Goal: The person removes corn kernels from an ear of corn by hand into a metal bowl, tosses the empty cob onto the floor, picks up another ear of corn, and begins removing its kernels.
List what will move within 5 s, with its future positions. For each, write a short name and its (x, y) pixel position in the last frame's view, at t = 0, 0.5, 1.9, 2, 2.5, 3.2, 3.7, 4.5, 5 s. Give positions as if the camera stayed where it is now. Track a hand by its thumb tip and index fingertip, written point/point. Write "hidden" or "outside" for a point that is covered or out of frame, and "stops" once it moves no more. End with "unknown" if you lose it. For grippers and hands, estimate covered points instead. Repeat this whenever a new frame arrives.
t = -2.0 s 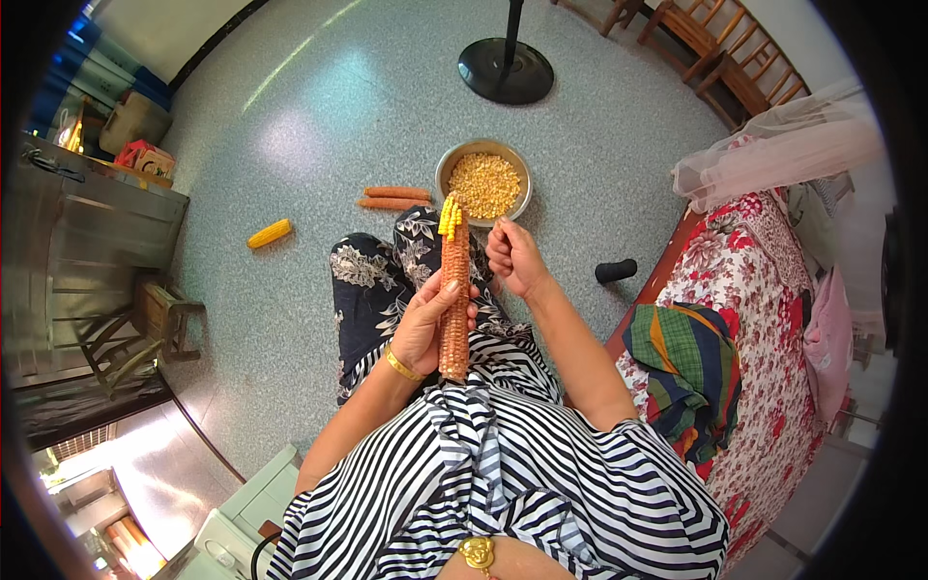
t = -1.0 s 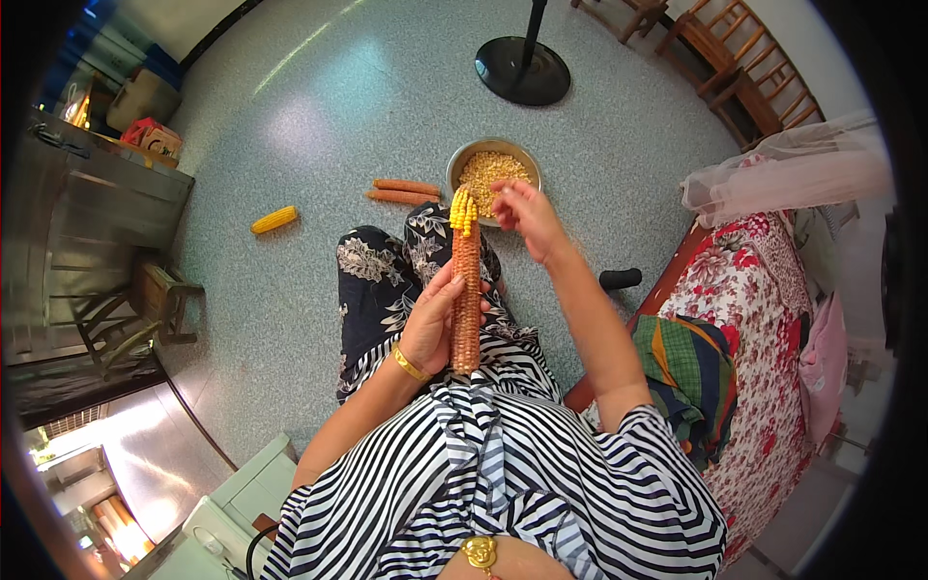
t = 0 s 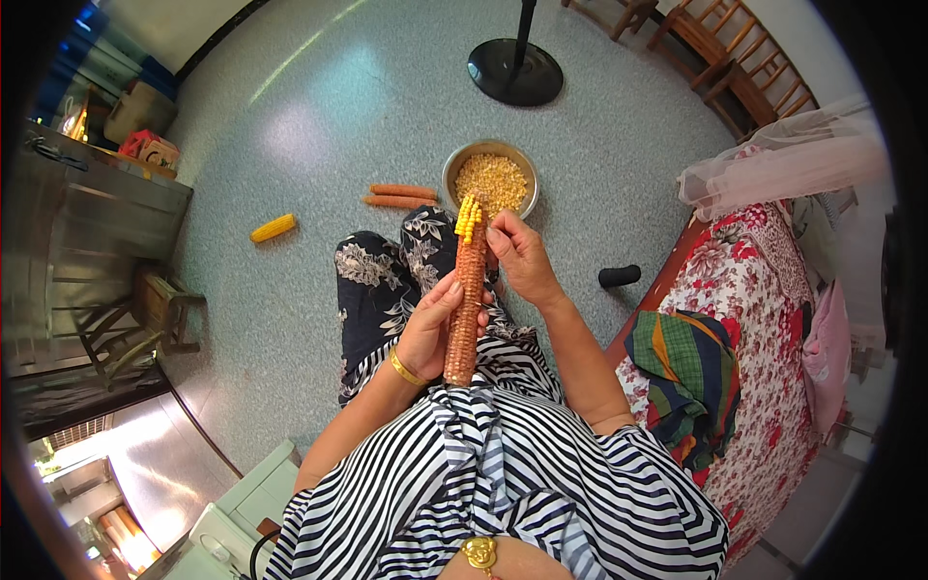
left hand: (460, 285)/(479, 271) (460, 285)/(475, 270) (469, 290)/(480, 270) (468, 289)/(481, 271) (469, 289)/(475, 268) (454, 282)/(455, 258) (462, 284)/(457, 255) (456, 282)/(456, 255) (466, 290)/(464, 255)
right hand: (488, 231)/(492, 243) (518, 179)/(524, 183) (496, 211)/(493, 227) (497, 211)/(493, 229) (491, 223)/(492, 241) (522, 158)/(530, 163) (465, 231)/(481, 243) (514, 180)/(526, 178) (467, 232)/(483, 240)

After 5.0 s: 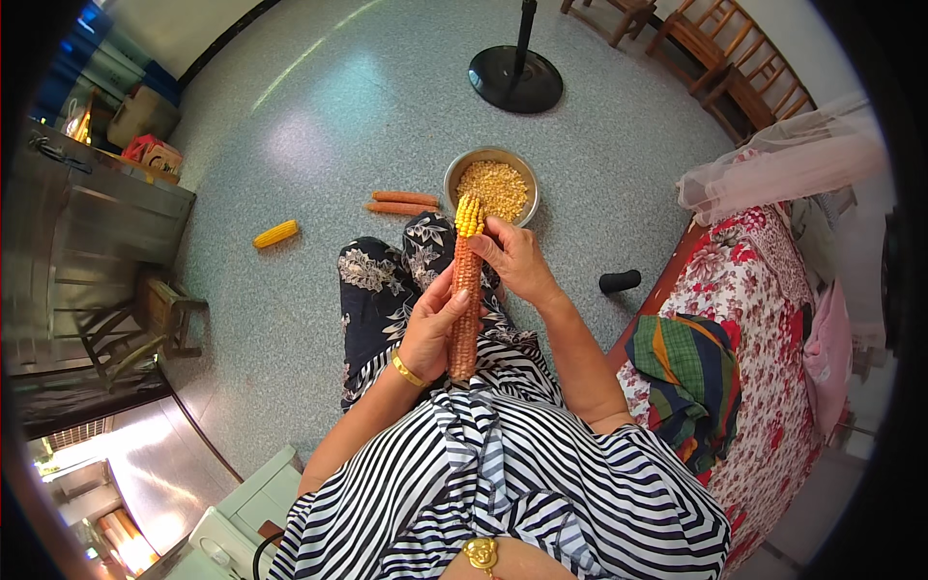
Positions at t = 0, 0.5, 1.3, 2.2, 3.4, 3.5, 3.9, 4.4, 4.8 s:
right hand: (469, 237)/(484, 244) (479, 243)/(481, 240) (511, 187)/(520, 200) (477, 237)/(485, 241) (482, 218)/(491, 234) (476, 223)/(490, 235) (480, 231)/(491, 236) (535, 150)/(545, 144) (494, 196)/(486, 218)

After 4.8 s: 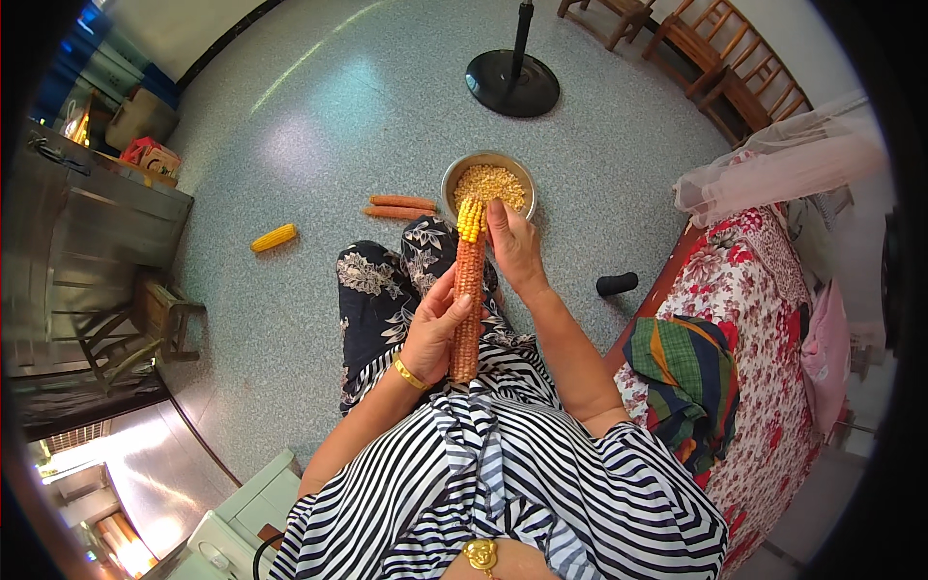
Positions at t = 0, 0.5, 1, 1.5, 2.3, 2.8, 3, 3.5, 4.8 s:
mostly shelled ear of corn: (468, 290) (473, 294) (471, 291) (449, 284) (459, 284) (462, 288) (460, 288) (458, 289) (464, 295)
left hand: (469, 297)/(465, 263) (472, 303)/(477, 270) (474, 302)/(471, 263) (439, 283)/(445, 259) (448, 283)/(464, 270) (451, 288)/(470, 269) (449, 286)/(468, 269) (446, 286)/(466, 275) (450, 292)/(474, 280)
right hand: (494, 201)/(485, 222) (499, 204)/(477, 222) (508, 208)/(479, 214) (520, 257)/(515, 258) (503, 213)/(480, 239) (470, 237)/(482, 242) (468, 240)/(482, 244) (532, 169)/(541, 165) (483, 245)/(489, 248)

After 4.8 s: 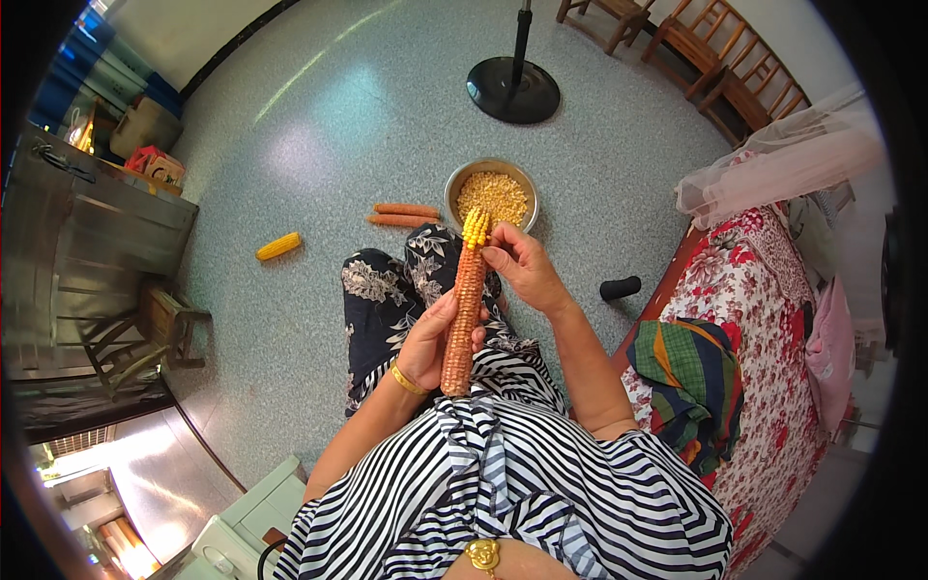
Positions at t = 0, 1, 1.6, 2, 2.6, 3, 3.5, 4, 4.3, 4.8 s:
right hand: (485, 251)/(491, 253) (504, 215)/(505, 231) (484, 237)/(491, 243) (493, 238)/(490, 248) (543, 174)/(551, 174) (512, 212)/(502, 248) (489, 227)/(475, 239) (496, 232)/(499, 248) (537, 179)/(539, 187) (506, 200)/(496, 235)

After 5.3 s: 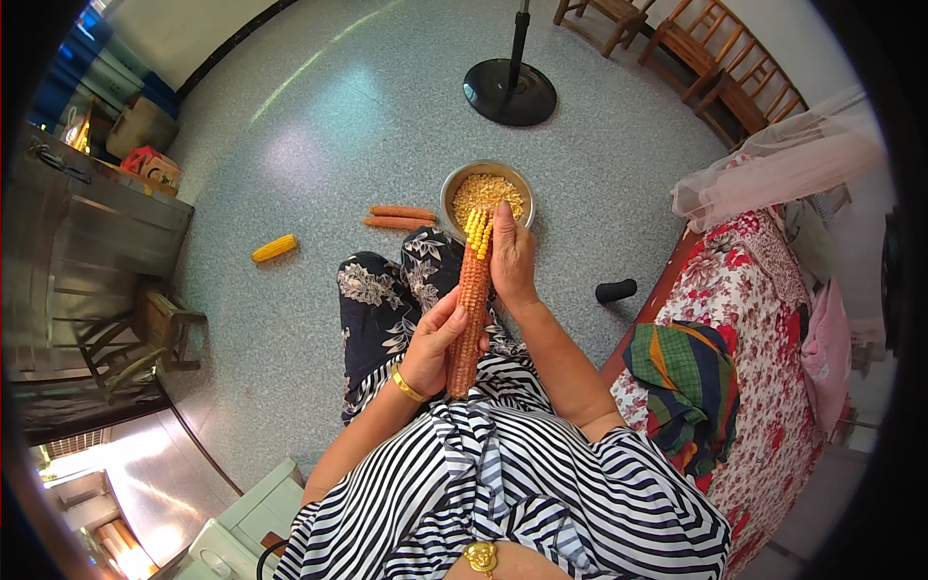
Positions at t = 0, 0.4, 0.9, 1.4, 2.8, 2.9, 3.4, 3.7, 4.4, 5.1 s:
left hand: (463, 308)/(478, 285) (461, 307)/(479, 291) (467, 303)/(472, 275) (463, 299)/(471, 277) (452, 297)/(463, 277) (454, 297)/(464, 278) (448, 298)/(467, 285) (446, 298)/(465, 285) (458, 303)/(472, 284) (449, 298)/(468, 285)
right hand: (508, 204)/(477, 234) (514, 206)/(484, 233) (512, 204)/(482, 214) (516, 213)/(487, 222) (499, 220)/(481, 247) (473, 240)/(483, 250) (469, 251)/(483, 253) (511, 198)/(521, 191) (471, 246)/(481, 244) (524, 187)/(533, 181)

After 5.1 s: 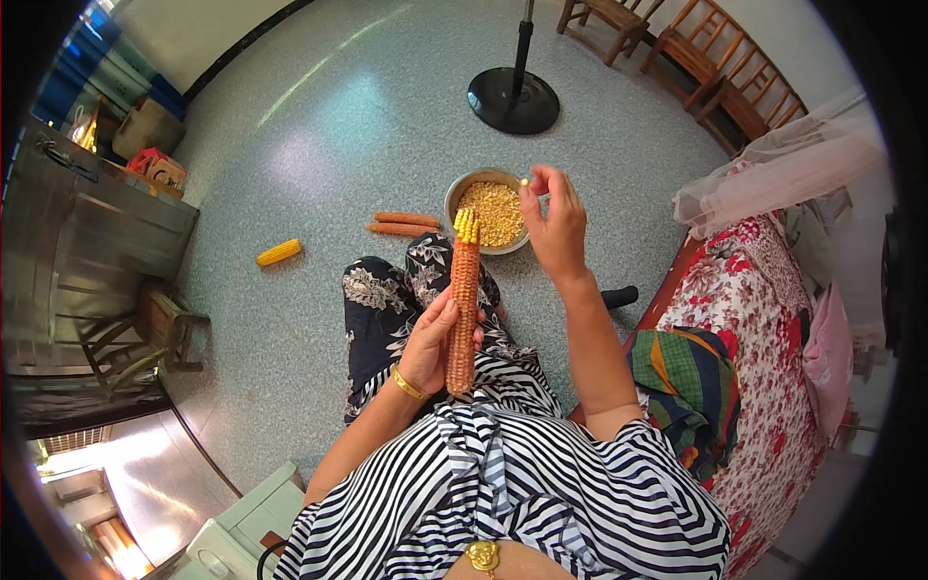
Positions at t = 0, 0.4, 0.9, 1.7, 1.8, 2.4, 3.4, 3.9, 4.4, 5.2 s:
right hand: (526, 193)/(535, 188) (485, 228)/(492, 249) (483, 242)/(484, 250) (518, 194)/(523, 207) (506, 212)/(497, 243) (490, 226)/(477, 244) (540, 169)/(549, 168) (503, 208)/(488, 242) (491, 221)/(490, 236) (527, 215)/(524, 226)

